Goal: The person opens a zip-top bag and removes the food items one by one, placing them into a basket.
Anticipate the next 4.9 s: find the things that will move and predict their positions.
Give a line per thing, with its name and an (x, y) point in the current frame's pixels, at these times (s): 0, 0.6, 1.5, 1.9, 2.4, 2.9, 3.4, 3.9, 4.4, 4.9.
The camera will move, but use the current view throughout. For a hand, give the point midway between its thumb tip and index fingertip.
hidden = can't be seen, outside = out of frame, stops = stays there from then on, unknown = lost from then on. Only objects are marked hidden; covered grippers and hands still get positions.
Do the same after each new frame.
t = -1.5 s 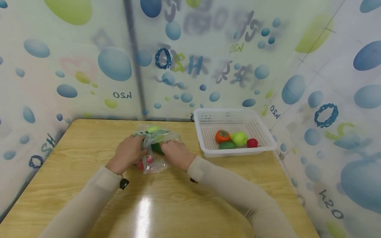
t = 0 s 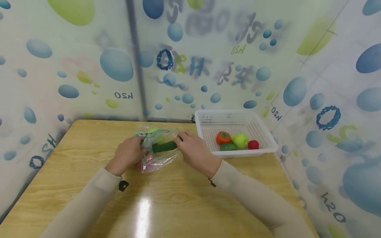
long dark green cucumber: (166, 146) (187, 132) (213, 137) (208, 137) (211, 140) stops
pinkish red apple: (147, 162) (147, 162) (147, 162) (147, 162) (147, 162) (147, 162) (147, 162) (147, 162) (158, 159) (158, 158)
left hand: (142, 146) (142, 152) (142, 153) (141, 154) (141, 153) (142, 152) (143, 155) stops
right hand: (176, 144) (199, 126) (214, 138) (210, 141) (208, 139) (195, 134) (163, 152) (159, 158) (153, 161) (150, 158)

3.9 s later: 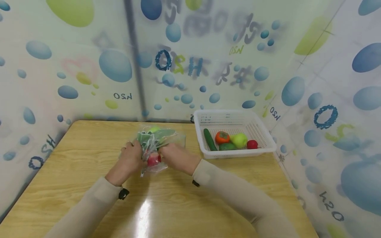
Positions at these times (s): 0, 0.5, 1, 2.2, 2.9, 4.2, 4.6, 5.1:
pinkish red apple: (154, 159) (155, 158) (156, 158) (161, 158) (170, 151) (209, 134) (208, 145) (210, 147)
left hand: (139, 156) (141, 155) (142, 156) (141, 155) (148, 153) (141, 153) stops
right hand: (158, 158) (152, 161) (149, 158) (154, 158) (161, 153) (204, 135) (202, 140) (197, 132)

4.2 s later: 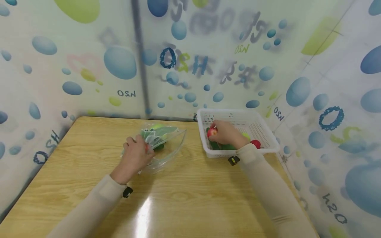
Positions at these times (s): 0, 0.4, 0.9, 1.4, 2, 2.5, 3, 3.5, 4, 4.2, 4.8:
pinkish red apple: (213, 134) (212, 144) stops
orange persimmon: (148, 149) (148, 149) (148, 149) (148, 149) (148, 149) (154, 151) (157, 154) (159, 155) (164, 151) (168, 149) (188, 132)
left hand: (144, 151) (144, 150) (143, 149) (144, 149) (144, 150) (143, 149) (144, 149) (146, 149) (146, 147) (148, 146) (155, 144)
right hand: (207, 134) (205, 139) (201, 131) (166, 145) (157, 148) (150, 152) (151, 155) (156, 156) (160, 152) (165, 149) (185, 133)

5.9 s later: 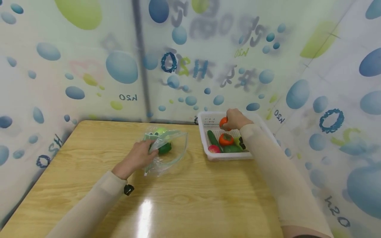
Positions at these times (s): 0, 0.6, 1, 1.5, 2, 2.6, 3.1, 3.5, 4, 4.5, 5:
orange persimmon: (226, 123) (232, 130) stops
dark green avocado: (164, 148) (164, 148) (164, 148) (164, 148) (166, 148) (164, 148) (165, 151) (166, 151) (170, 148) (183, 135) (200, 125)
right hand: (223, 126) (222, 121) (208, 119) (180, 137) (166, 151) (162, 151) (161, 152) (162, 151) (164, 149) (176, 137) (192, 126)

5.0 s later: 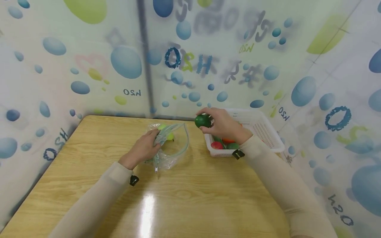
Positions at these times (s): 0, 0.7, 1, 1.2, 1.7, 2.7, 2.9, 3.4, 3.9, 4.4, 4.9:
dark green avocado: (204, 121) (218, 118) (218, 122) (218, 124) (218, 128) stops
light green pear: (166, 132) (166, 132) (166, 132) (166, 132) (166, 132) (166, 132) (166, 132) (164, 138) (163, 140) stops
left hand: (156, 136) (156, 136) (156, 137) (156, 137) (156, 136) (154, 134) (154, 136) (153, 139) (153, 142) (153, 144) (153, 141)
right hand: (195, 122) (212, 120) (214, 123) (215, 125) (210, 120) (168, 140) (166, 139) (164, 140) (158, 140) (159, 142) (162, 145)

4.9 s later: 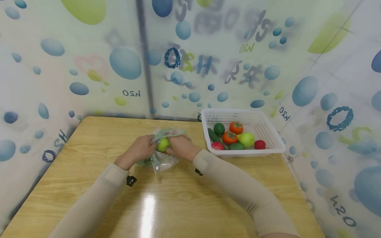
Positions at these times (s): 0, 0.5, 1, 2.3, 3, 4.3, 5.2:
light green pear: (163, 144) (164, 147) (165, 145) (206, 113) (241, 118) hidden (253, 130)
left hand: (153, 142) (153, 147) (151, 141) (142, 148) (142, 148) (147, 147) (150, 149)
right hand: (162, 146) (162, 153) (160, 148) (199, 111) (235, 116) (225, 118) (155, 147)

